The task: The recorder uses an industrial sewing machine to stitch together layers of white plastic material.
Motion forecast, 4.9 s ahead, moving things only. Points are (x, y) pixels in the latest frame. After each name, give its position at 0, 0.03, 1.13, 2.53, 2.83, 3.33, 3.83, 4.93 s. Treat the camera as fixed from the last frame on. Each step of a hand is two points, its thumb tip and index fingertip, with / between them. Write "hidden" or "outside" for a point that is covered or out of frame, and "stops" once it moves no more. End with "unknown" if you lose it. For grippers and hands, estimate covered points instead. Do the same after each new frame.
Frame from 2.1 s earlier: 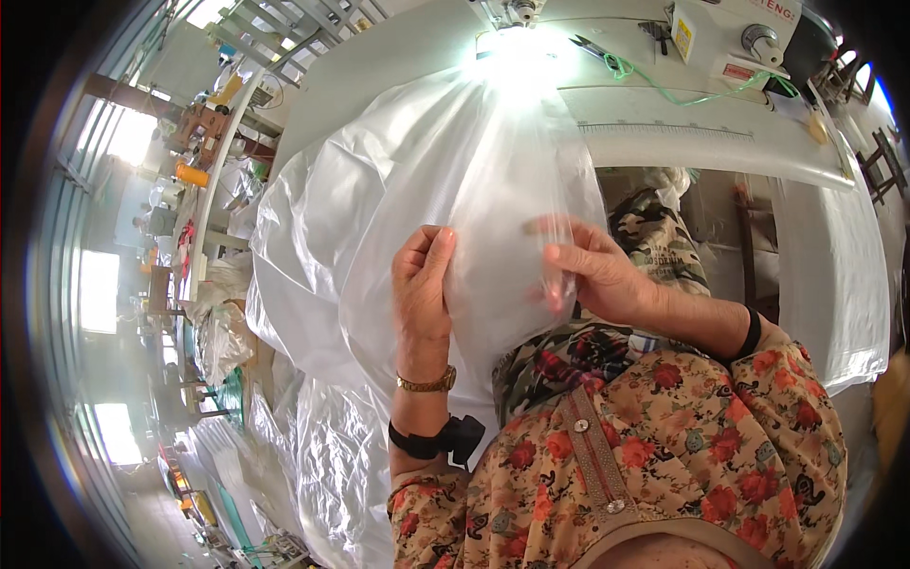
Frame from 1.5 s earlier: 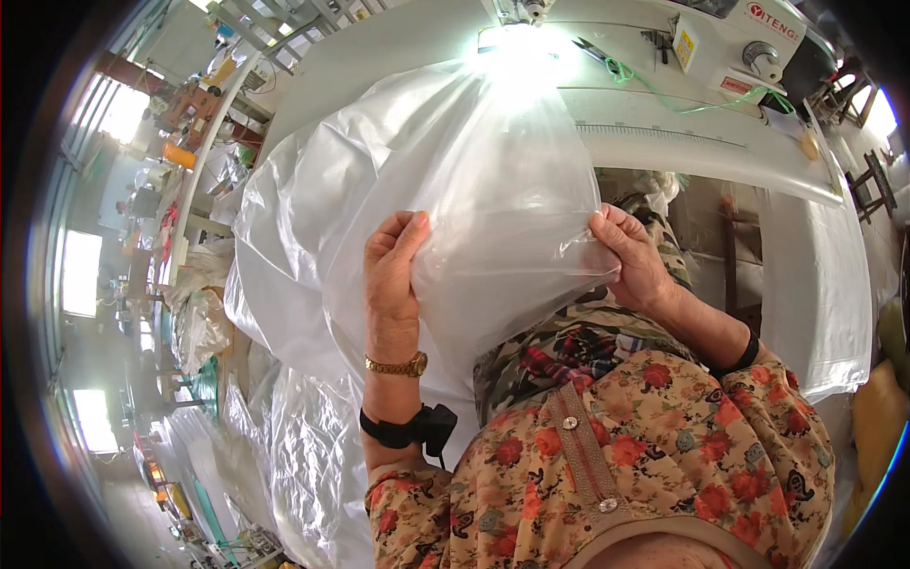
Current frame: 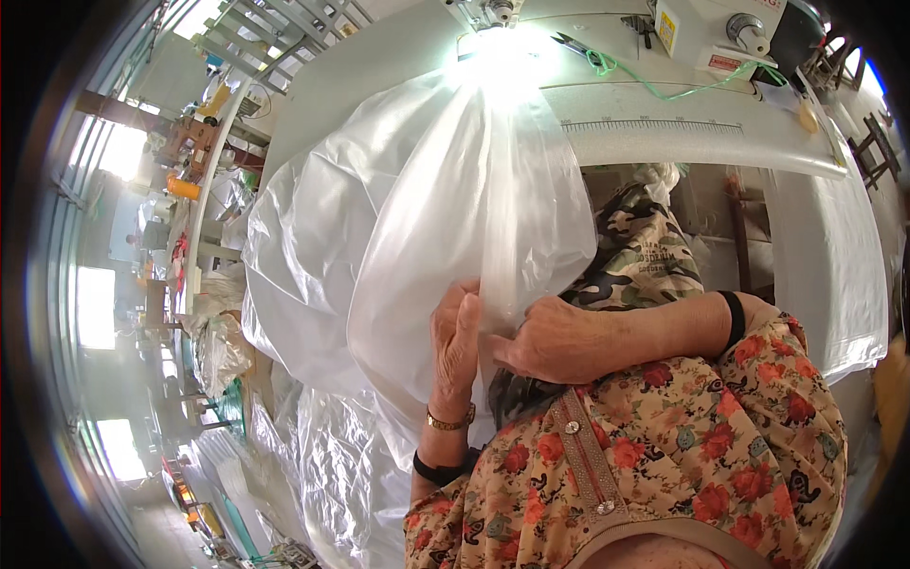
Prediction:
large white plastic bag with clear liner: (412, 249) (412, 249) (401, 230) (402, 237) (391, 233) (406, 229) (407, 230) (381, 209)
left hand: (483, 295)/(494, 290) (482, 290)/(492, 287) (528, 272)/(525, 274) (535, 261)/(526, 263) (438, 105)/(424, 97) (427, 119)/(427, 125) (443, 145)/(433, 147) (479, 73)/(465, 82)
right hand: (517, 362)/(512, 346) (520, 363)/(511, 348) (530, 239)/(532, 223) (545, 193)/(536, 179) (543, 198)/(536, 185) (542, 208)/(534, 197) (539, 202)/(537, 194) (532, 213)/(523, 198)

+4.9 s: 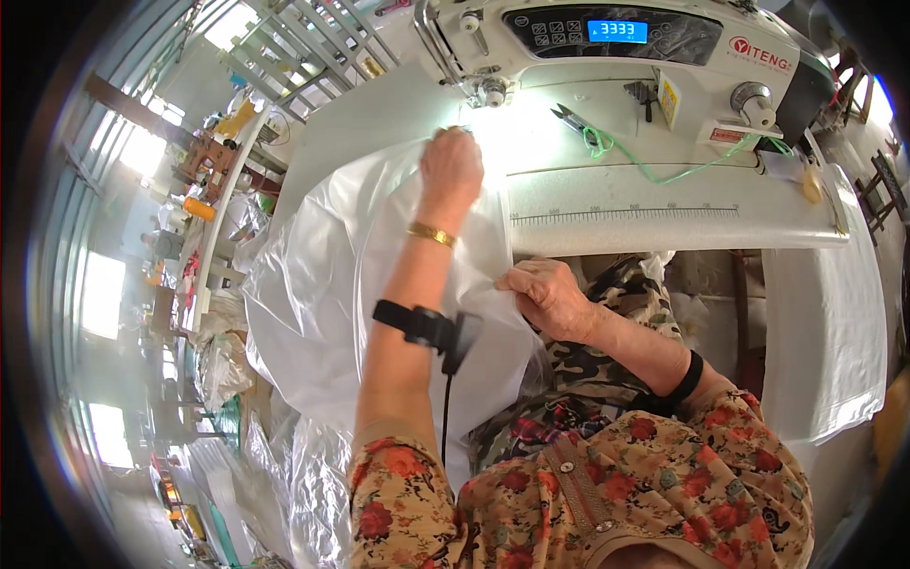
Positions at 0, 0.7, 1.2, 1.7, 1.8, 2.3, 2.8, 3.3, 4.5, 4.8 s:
large white plastic bag with clear liner: (377, 284) (373, 285) (377, 288) (376, 292) (378, 293) (376, 300) (380, 298) (376, 296) (383, 293) (383, 308)
left hand: (478, 147)/(464, 155) (502, 164)/(492, 174) (492, 162)/(490, 157) (504, 164)/(498, 158) (507, 165)/(502, 158) (513, 169)/(501, 157) (502, 164)/(505, 160) (500, 166)/(501, 162) (498, 161)/(494, 153) (495, 180)/(491, 167)
right hand: (519, 296)/(510, 285) (508, 301)/(493, 292) (511, 145)/(509, 124) (506, 132)/(507, 130) (509, 134)/(509, 133) (506, 135)/(515, 129) (517, 135)/(516, 124) (523, 155)/(504, 143) (520, 168)/(523, 165) (542, 274)/(539, 257)

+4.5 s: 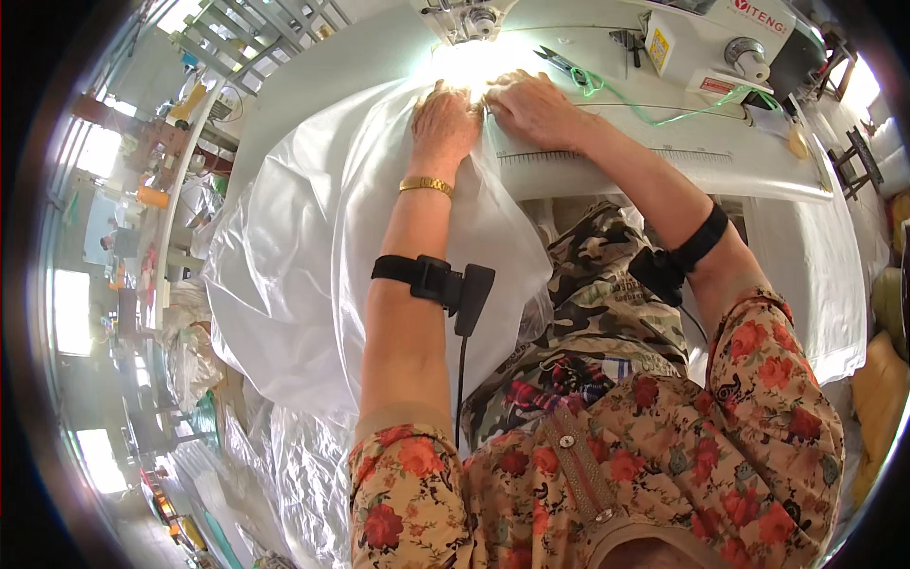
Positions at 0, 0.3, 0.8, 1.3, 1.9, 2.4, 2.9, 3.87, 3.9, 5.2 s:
large white plastic bag with clear liner: (355, 249) (357, 264) (371, 265) (370, 270) (369, 274) (364, 279) (365, 270) (370, 299) (370, 299) (348, 282)
left hand: (476, 103)/(470, 96) (476, 119)/(469, 108) (489, 346)/(471, 336) (450, 367)/(444, 350) (477, 355)/(478, 346) (454, 324)/(453, 335) (445, 325)/(438, 329) (499, 331)/(490, 336) (507, 330)/(499, 334) (497, 339)/(486, 344)
right hand: (500, 109)/(501, 106) (532, 211)/(526, 195) (522, 299)/(519, 281) (513, 321)/(516, 321) (491, 394)/(499, 381) (495, 332)/(520, 330) (522, 262)/(525, 263) (525, 351)/(541, 346) (524, 354)/(539, 347) (474, 222)/(470, 215)

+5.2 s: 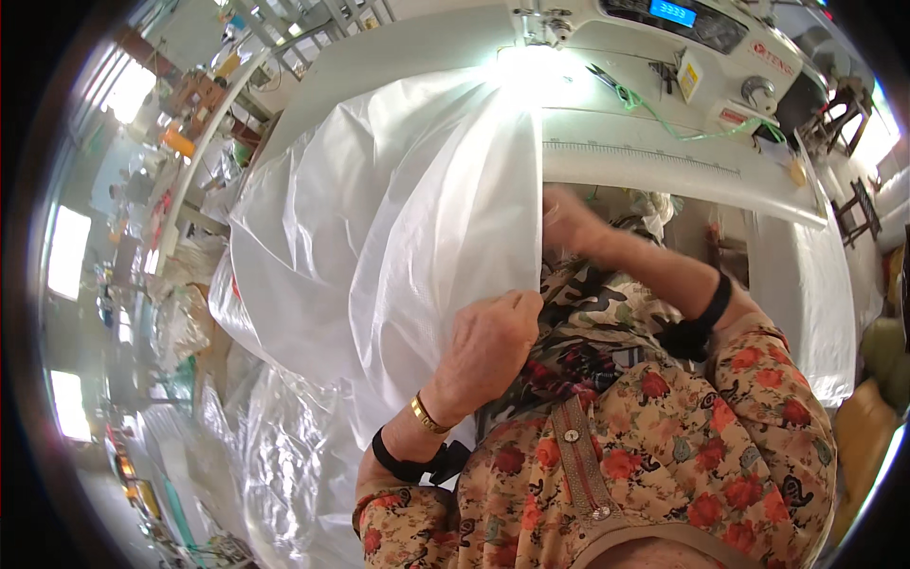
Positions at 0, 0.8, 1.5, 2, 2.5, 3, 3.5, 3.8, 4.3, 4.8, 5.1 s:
large white plastic bag with clear liner: (387, 242) (384, 266) (397, 273) (399, 271) (395, 267) (392, 257) (397, 257) (394, 252) (403, 210) (394, 217) (396, 224)
left hand: (532, 314)/(520, 318) (578, 304)/(568, 303) (591, 307)/(586, 304) (603, 312)/(604, 303) (603, 314)/(599, 309) (598, 305)/(592, 299) (589, 290)/(588, 284) (585, 291)/(582, 287) (566, 273)/(563, 272) (564, 243)/(555, 236) (494, 369)/(480, 338)
right hand: (515, 210)/(510, 205) (539, 83)/(559, 89) (559, 74)/(569, 70) (561, 79)/(560, 72) (561, 94)/(563, 94) (560, 96)/(559, 100) (555, 96)/(563, 96) (560, 123)/(561, 122) (542, 128)/(542, 131) (533, 95)/(546, 83) (572, 223)/(578, 204)

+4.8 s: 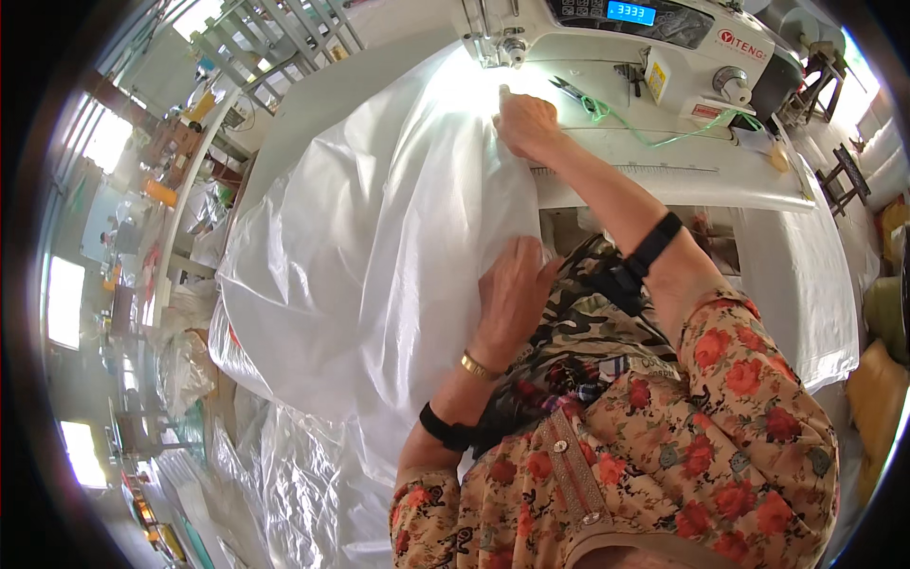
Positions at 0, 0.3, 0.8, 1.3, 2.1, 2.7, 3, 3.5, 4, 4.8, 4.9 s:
large white plastic bag with clear liner: (377, 253) (380, 259) (387, 258) (396, 253) (404, 259) (400, 275) (408, 273) (410, 276) (407, 279) (398, 287) (397, 290)
left hand: (542, 261)/(532, 255) (491, 386)/(474, 358) (322, 401)/(311, 401) (472, 344)/(459, 337) (498, 300)/(484, 294) (485, 318)/(481, 326) (498, 308)/(497, 317) (496, 301)/(495, 313) (485, 298)/(481, 309) (511, 315)/(503, 311) (506, 323)/(496, 317)
right hand: (498, 116)/(509, 102) (548, 239)/(552, 219) (499, 316)/(490, 296) (559, 344)/(548, 347) (505, 315)/(502, 307) (535, 291)/(533, 296) (511, 334)/(513, 331) (520, 291)/(518, 302) (540, 312)/(532, 309) (537, 342)/(545, 345) (534, 349)/(544, 348)

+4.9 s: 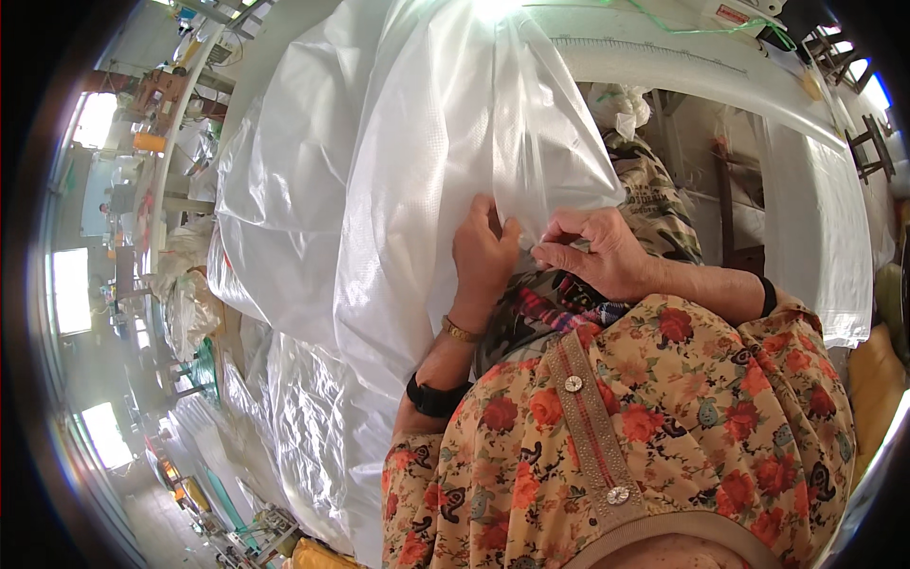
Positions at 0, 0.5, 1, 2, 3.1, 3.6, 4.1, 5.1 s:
large white plastic bag with clear liner: (381, 185) (383, 190) (388, 187) (407, 155) (384, 167) (382, 164) (374, 88) (362, 158)
left hand: (511, 223)/(499, 217) (449, 271)/(444, 257) (476, 243)/(465, 239) (516, 223)/(505, 237) (536, 211)/(535, 208) (511, 216)/(503, 233) (487, 151)/(474, 162) (575, 208)/(562, 213)
right hand: (541, 252)/(553, 252) (537, 258)/(547, 270) (535, 252)/(547, 258) (537, 300)/(547, 285) (563, 237)/(570, 225) (544, 257)/(547, 238) (352, 229)/(331, 224) (525, 6)/(520, 6)

